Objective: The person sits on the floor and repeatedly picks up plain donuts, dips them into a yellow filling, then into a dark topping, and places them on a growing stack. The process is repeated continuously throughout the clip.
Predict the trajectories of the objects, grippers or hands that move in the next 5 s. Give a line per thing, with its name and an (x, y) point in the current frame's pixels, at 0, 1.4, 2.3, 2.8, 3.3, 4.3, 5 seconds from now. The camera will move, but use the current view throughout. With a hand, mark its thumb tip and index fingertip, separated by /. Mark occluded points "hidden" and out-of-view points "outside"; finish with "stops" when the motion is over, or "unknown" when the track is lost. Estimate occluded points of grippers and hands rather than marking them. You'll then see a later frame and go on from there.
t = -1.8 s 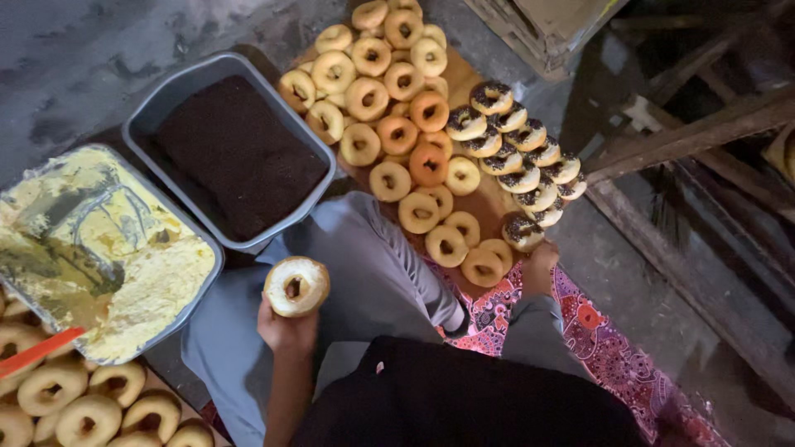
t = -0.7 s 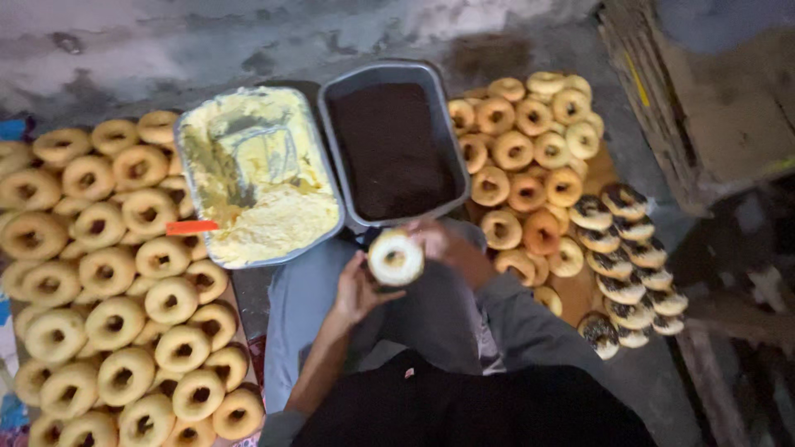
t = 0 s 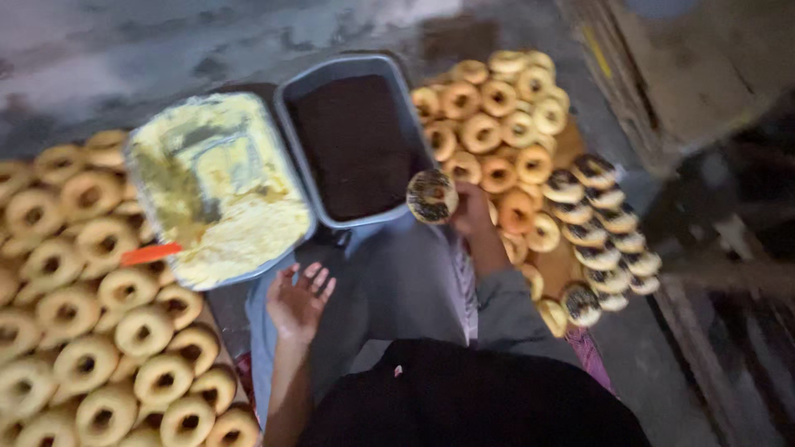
cream-topped donut: (431, 196) (572, 278) stops
pale ring donut: (542, 232) (555, 207) (285, 278) (203, 301) (225, 291) (246, 292) (367, 177)
orange-brown ring donut: (515, 212) (515, 212) (288, 293) (232, 311) (245, 301) (263, 296) (295, 271)
left hand: (278, 274)/(295, 269) (287, 268)/(307, 263) (251, 299)/(270, 275) (173, 323)/(205, 289) (199, 309)/(225, 279) (223, 308)/(243, 278) (247, 282)/(276, 254)
right hand: (455, 184)/(441, 178) (550, 202)/(566, 207) (304, 296)/(295, 264) (232, 301)/(208, 292) (244, 303)/(219, 292) (278, 299)/(248, 280) (369, 182)/(365, 170)

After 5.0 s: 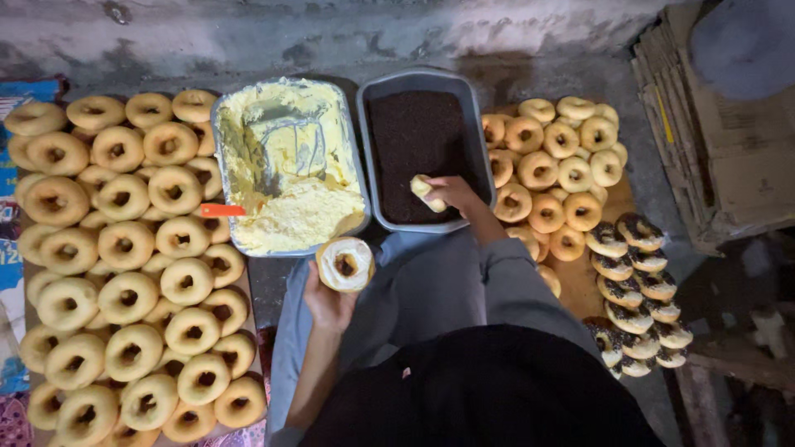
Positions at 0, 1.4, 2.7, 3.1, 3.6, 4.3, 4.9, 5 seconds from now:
pale ring donut: (429, 192) (590, 311) stops
orange-brown ring donut: (345, 264) (430, 305) (588, 281) (593, 283) (585, 285) stops
golden ring donut: (583, 211) (583, 211) (583, 211) (583, 211) (583, 211) (580, 200) (440, 243) (429, 220)
golden-brown ring donut: (568, 243) (568, 243) (568, 243) (568, 243) (568, 243) (474, 253) (399, 261) (386, 246)
left hand: (307, 263)/(336, 244) (424, 271)/(436, 273) (350, 251)/(366, 252) (357, 253)/(373, 253) (358, 253)/(374, 252) (343, 237)/(360, 236) (405, 251)/(427, 241) (386, 256)/(403, 246)
right hand: (428, 198)/(426, 185) (462, 290)/(448, 277) (616, 285)/(619, 281) (587, 301)/(631, 274) (599, 281)/(636, 271) (596, 198)/(622, 200) (468, 229)/(466, 207) (434, 233)/(433, 208)

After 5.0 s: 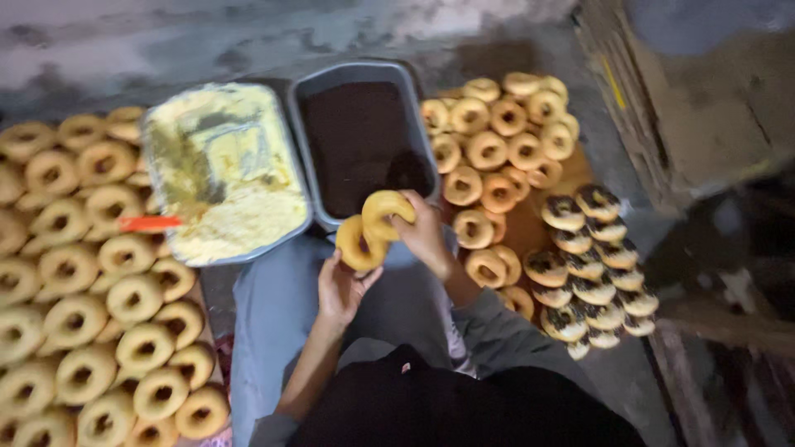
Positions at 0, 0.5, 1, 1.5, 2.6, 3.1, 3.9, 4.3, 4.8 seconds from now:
golden ring donut: (388, 215) (263, 209) (260, 210) (251, 265) (278, 233) (303, 263) (454, 218) (550, 245) (551, 250)
golden-brown ring donut: (359, 243) (266, 281) (257, 273) (264, 277) (294, 271) (280, 272) (312, 264) (346, 263) (373, 282)
left hand: (335, 252)/(356, 241) (214, 297)/(241, 275) (210, 297)/(226, 271) (222, 292)/(242, 265) (238, 279)/(269, 257) (237, 273)/(268, 254) (274, 257)/(305, 243) (317, 249)/(347, 239) (347, 250)/(373, 254)
right hand: (382, 227)/(381, 201) (264, 233)/(247, 219) (249, 238)/(234, 225) (269, 282)/(238, 266) (279, 276)/(266, 252) (322, 285)/(296, 253) (479, 220)/(466, 204) (567, 251)/(571, 242) (418, 245)/(396, 245)

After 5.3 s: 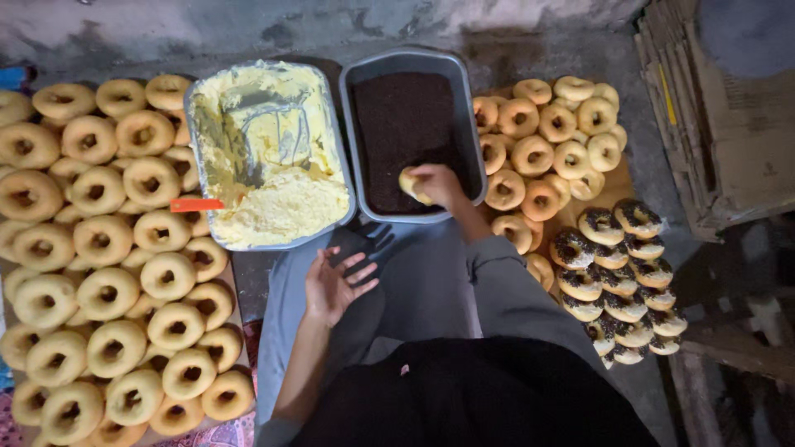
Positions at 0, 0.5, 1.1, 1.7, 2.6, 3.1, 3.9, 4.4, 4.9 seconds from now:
golden-brown ring donut: (416, 185) (513, 224) (566, 225) stops
plain ring donut: (519, 274) (519, 274) (519, 274) (519, 274) (519, 274) (519, 274) (557, 195) stops
plain ring donut: (525, 320) (525, 320) (525, 320) (525, 320) (525, 320) (522, 307) (562, 198) (543, 182) (543, 182)
golden ring donut: (540, 357) (540, 357) (540, 357) (540, 357) (557, 360) (565, 306) (580, 210) (587, 265) (569, 354)
left hand: (318, 249)/(339, 248) (301, 244)/(328, 240) (303, 246)/(328, 238) (307, 244)/(332, 238) (313, 249)/(336, 244) (312, 254)/(334, 249) (312, 250)/(332, 243) (311, 254)/(332, 245) (318, 254)/(337, 248)
right hand: (414, 183)/(411, 172) (546, 227)/(540, 219) (596, 227)/(604, 224) (561, 254)/(607, 235) (563, 345)/(589, 350) (532, 320)/(552, 316) (566, 205)/(586, 201) (586, 262)/(587, 261) (571, 343)/(597, 368)

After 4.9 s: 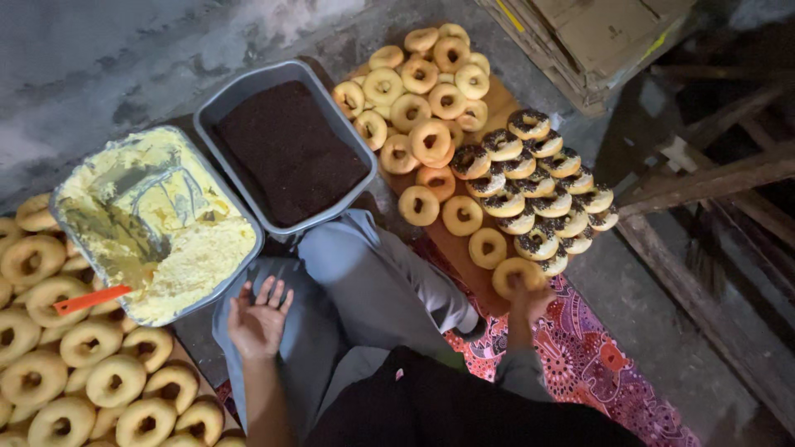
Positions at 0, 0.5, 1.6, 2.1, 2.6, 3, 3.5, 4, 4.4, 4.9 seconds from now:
golden ring donut: (515, 278) (474, 233) (163, 274) (148, 295) (157, 344) (180, 307) (212, 285) (224, 303) (249, 223) (312, 190)
golden ring donut: hidden hidden (185, 358) (181, 341) (188, 357) (186, 342) (200, 326) (212, 310) (212, 298) (253, 299)
left hand: (230, 299)/(248, 285) (231, 298)/(246, 283) (124, 404)/(139, 371) (130, 376)/(155, 339) (142, 373)/(161, 338) (151, 366)/(163, 334) (167, 353)/(183, 320) (195, 326)/(210, 299) (192, 315)/(205, 293) (230, 311)/(241, 293)
right hand: (511, 268)/(544, 278) (472, 231)/(494, 223) (178, 291)/(157, 270) (173, 322)/(142, 320) (177, 347)/(145, 344) (205, 344)/(165, 340) (233, 321)/(194, 317) (249, 320)/(215, 316) (264, 232)/(246, 215) (322, 177)/(313, 173)

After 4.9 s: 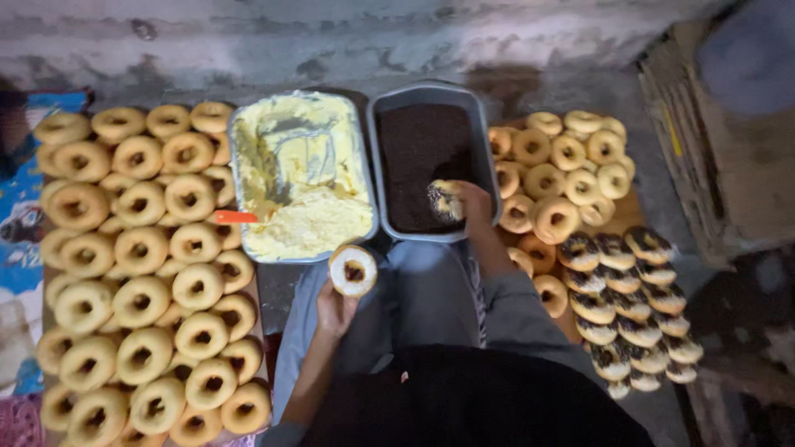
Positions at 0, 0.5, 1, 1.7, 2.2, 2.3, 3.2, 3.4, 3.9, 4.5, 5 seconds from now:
golden ring donut: (446, 200) (582, 360) (594, 380) hidden hidden hidden (575, 378) (575, 378) (575, 378) (575, 378) hidden
golden ring donut: (353, 271) (352, 265) (353, 266) (432, 224) (438, 192) (451, 199) (573, 356) (565, 351) (565, 351) (565, 351) hidden
plain ring donut: (550, 296) (550, 296) (550, 296) (550, 296) (550, 296) (550, 296) (550, 296) (550, 296) (558, 289) (417, 238) (303, 215)
plain ring donut: hidden hidden hidden hidden hidden hidden hidden hidden hidden (363, 279) (280, 306)
left hand: (332, 273)/(347, 261) (341, 268)/(355, 254) (341, 271)/(354, 257) (364, 265)/(384, 263) (345, 269)/(362, 261) (344, 269)/(362, 260) (350, 268)/(372, 261) (350, 269)/(371, 261) (354, 268)/(375, 260) (358, 273)/(347, 273) (241, 311)/(264, 289)
right hand: (460, 193)/(452, 185) (600, 359)/(596, 342) (605, 370)/(617, 377) (443, 216)/(431, 207) (441, 187)/(436, 186) (464, 185)/(454, 184) (585, 366)/(606, 359) (557, 371)/(602, 349) (559, 301)/(581, 317) (411, 249)/(411, 244) (299, 232)/(290, 218)

